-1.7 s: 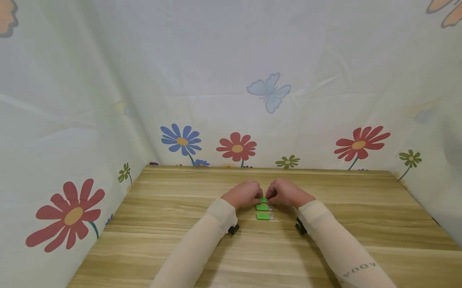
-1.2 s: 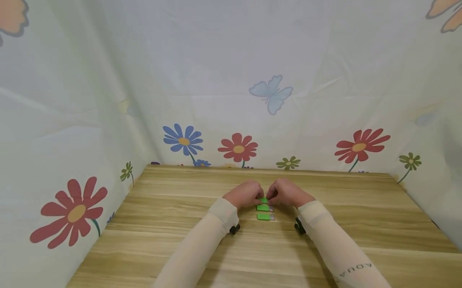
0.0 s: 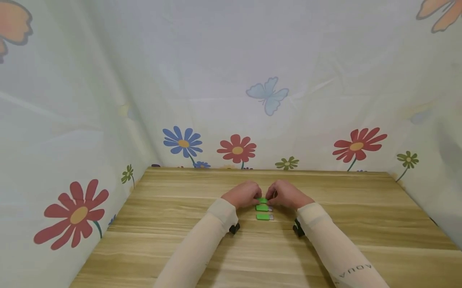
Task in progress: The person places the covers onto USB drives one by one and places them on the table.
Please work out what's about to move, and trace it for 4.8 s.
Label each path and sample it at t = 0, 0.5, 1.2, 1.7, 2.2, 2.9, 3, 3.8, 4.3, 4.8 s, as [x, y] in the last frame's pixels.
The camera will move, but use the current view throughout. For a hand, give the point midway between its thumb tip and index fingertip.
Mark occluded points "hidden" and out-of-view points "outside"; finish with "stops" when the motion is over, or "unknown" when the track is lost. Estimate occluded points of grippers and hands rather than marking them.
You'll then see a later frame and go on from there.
green USB drive: hidden hidden [244, 187] [246, 189] [244, 189] [243, 190] [244, 191] [242, 192] [245, 197] [249, 201]
clear plastic USB cap: hidden hidden hidden hidden hidden hidden hidden [280, 194] [273, 198] [267, 202]
left hand: [263, 201] [260, 199] [252, 186] [248, 191] [244, 190] [243, 190] [244, 191] [245, 191] [250, 196] [253, 201]
right hand: [269, 200] [270, 197] [281, 188] [284, 191] [284, 191] [287, 194] [286, 193] [282, 194] [276, 198] [267, 202]

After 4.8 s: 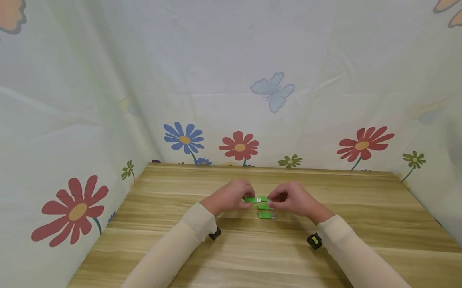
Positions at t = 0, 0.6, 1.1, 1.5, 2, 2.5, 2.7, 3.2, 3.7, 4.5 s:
green USB drive: [251, 200] [254, 202] [255, 203] [255, 204] [256, 204] [257, 205] [257, 205] [259, 206] [260, 205] [264, 187]
clear plastic USB cap: [270, 201] [266, 203] [267, 203] [267, 204] [267, 204] [267, 205] [267, 205] [268, 206] [268, 205] [271, 187]
left hand: [256, 200] [258, 203] [259, 204] [260, 205] [261, 206] [262, 206] [262, 207] [264, 207] [266, 207] [265, 189]
right hand: [270, 202] [267, 204] [268, 205] [268, 205] [269, 206] [269, 205] [269, 206] [268, 207] [269, 206] [272, 188]

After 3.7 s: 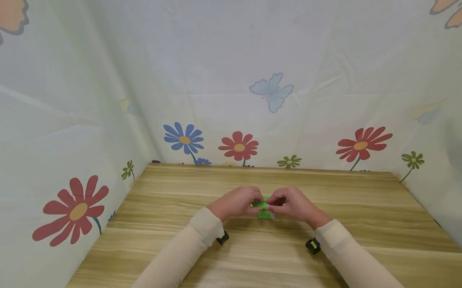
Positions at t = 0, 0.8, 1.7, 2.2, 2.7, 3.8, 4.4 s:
green USB drive: [259, 205] [263, 187] [265, 193] stops
clear plastic USB cap: [267, 205] [271, 187] [271, 193] stops
left hand: [265, 207] [264, 189] [264, 193] [263, 193] [263, 193] [262, 193] [258, 189]
right hand: [268, 206] [272, 188] stops

